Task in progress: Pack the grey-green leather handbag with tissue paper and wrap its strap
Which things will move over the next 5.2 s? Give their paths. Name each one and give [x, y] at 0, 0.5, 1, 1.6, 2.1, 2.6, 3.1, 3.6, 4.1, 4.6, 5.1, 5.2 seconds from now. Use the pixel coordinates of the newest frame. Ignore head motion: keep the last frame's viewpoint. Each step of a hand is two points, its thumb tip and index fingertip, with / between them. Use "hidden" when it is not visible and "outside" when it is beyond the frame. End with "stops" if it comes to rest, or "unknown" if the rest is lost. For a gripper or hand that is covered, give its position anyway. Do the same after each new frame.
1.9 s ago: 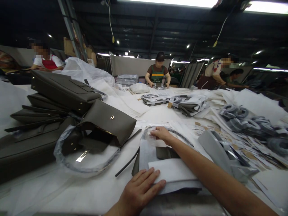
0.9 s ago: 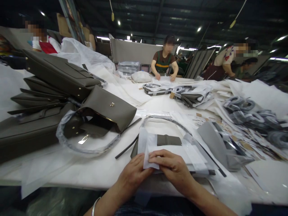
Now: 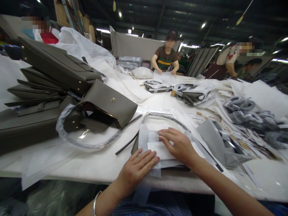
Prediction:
long translucent tissue paper strip: [154, 155] [155, 157] [152, 158] [145, 181] [150, 186] [150, 185] [149, 188] [151, 195] [162, 174] [153, 153] [153, 149] [153, 148]
left hand: [148, 167]/[159, 159] [149, 165]/[158, 158] [149, 166]/[158, 159] [149, 166]/[159, 159] [149, 166]/[159, 159] [149, 166]/[159, 160] [149, 166]/[159, 159] [149, 165]/[160, 159] [149, 168]/[158, 160] [146, 167]/[152, 166] [156, 167]/[155, 152] [156, 164]/[156, 153]
right hand: [160, 141]/[157, 139] [151, 137]/[148, 140] [165, 170]/[158, 161] [147, 200]/[141, 195] [166, 198]/[158, 178] [151, 137]/[151, 139] [160, 206]/[148, 202] outside [174, 182]/[162, 178] [151, 141]/[148, 141] [150, 140]/[153, 139] [151, 138]/[153, 134]

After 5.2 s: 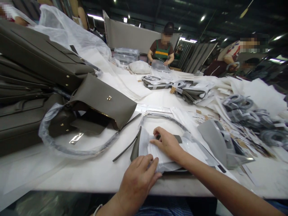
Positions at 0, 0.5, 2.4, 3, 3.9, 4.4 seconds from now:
long translucent tissue paper strip: [154, 151] [156, 146] [156, 146] [154, 145] stops
left hand: [160, 171]/[159, 159] [160, 172]/[159, 161] [159, 177]/[159, 159] [160, 169]/[160, 159] stops
right hand: [152, 140]/[154, 135] [179, 132]/[177, 129] [265, 185]/[250, 179] [157, 145]/[163, 144] [150, 144]/[151, 137] [151, 142]/[151, 134]

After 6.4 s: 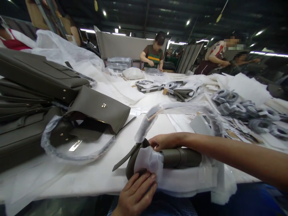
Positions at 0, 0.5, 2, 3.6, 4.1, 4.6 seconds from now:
grey-green leather handbag wrapped in white tissue: [175, 169] [173, 163] [153, 145] [149, 140] [149, 140] [153, 150]
long translucent tissue paper strip: [156, 165] [153, 157] [146, 148] hidden hidden [142, 146]
coiled strap wrapped in tissue: hidden hidden hidden [242, 103] [236, 109] [228, 116]
left hand: [151, 191]/[157, 186] [147, 187]/[156, 179] [147, 142]/[146, 134] unknown

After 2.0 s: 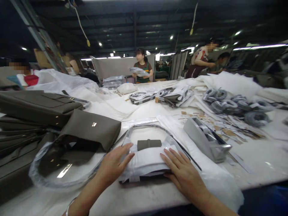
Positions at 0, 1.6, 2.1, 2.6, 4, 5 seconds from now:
grey-green leather handbag wrapped in white tissue: [149, 157] [146, 152] [146, 152] [151, 162] [141, 173] [137, 150]
coiled strap wrapped in tissue: hidden [225, 100] [217, 106] [207, 116] [159, 129] [150, 110]
right hand: [169, 169]/[161, 155] [229, 100]/[228, 100] unknown

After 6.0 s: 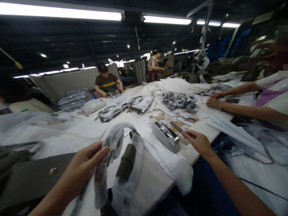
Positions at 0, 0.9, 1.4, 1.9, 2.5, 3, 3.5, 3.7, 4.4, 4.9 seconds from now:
grey-green leather handbag wrapped in white tissue: [125, 177] [126, 182] [124, 176] [124, 177] [124, 184] [124, 184] [124, 187] [124, 187] [132, 192] [127, 189]
coiled strap wrapped in tissue: [114, 141] [117, 142] [116, 142] [114, 144] [119, 139] [118, 141] [116, 144] [117, 145] [119, 144] [116, 144]
brown and white paper band: [178, 128] [115, 151] [114, 149] [120, 150] [115, 147] [112, 147] [110, 152] stops
left hand: [112, 147]/[115, 146] [110, 150]/[109, 161] [110, 148]/[102, 128] [107, 150]/[107, 133] [113, 149]/[113, 140] [109, 152]/[112, 142] [103, 153]/[108, 145] [102, 155]/[107, 148] [124, 163]/[106, 145] [109, 157]/[111, 149]
right hand: [183, 134]/[182, 135] [117, 149]/[112, 152] [112, 146]/[112, 145] [126, 137]/[120, 146] [116, 149]/[115, 146] [113, 151]/[112, 147] [108, 156]/[110, 149] [110, 158]/[113, 157] [111, 154]/[113, 160] [112, 155]/[112, 158]

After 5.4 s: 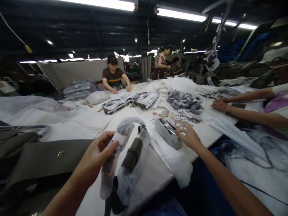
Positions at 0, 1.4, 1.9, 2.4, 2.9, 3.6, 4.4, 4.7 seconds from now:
grey-green leather handbag wrapped in white tissue: [130, 168] [127, 170] [123, 181] [136, 170] [135, 175] [125, 179] [125, 169] hidden
coiled strap wrapped in tissue: [123, 133] [130, 131] [131, 132] [136, 132] [135, 133] [127, 134] [120, 135] hidden
brown and white paper band: [119, 139] [125, 139] [127, 139] [132, 142] [130, 142] [123, 139] [116, 131] hidden
left hand: [120, 141]/[120, 136] [125, 141]/[125, 137] [127, 144]/[125, 138] [133, 146]/[130, 138] [130, 146]/[128, 138] [119, 145]/[120, 131] [99, 159]/[104, 161] unknown
right hand: [175, 131]/[176, 133] [161, 145]/[159, 146] [131, 141]/[133, 147] [134, 144]/[133, 138] [137, 147]/[130, 141] [133, 141]/[124, 134] [144, 133]/[142, 134] [172, 127]/[170, 128]

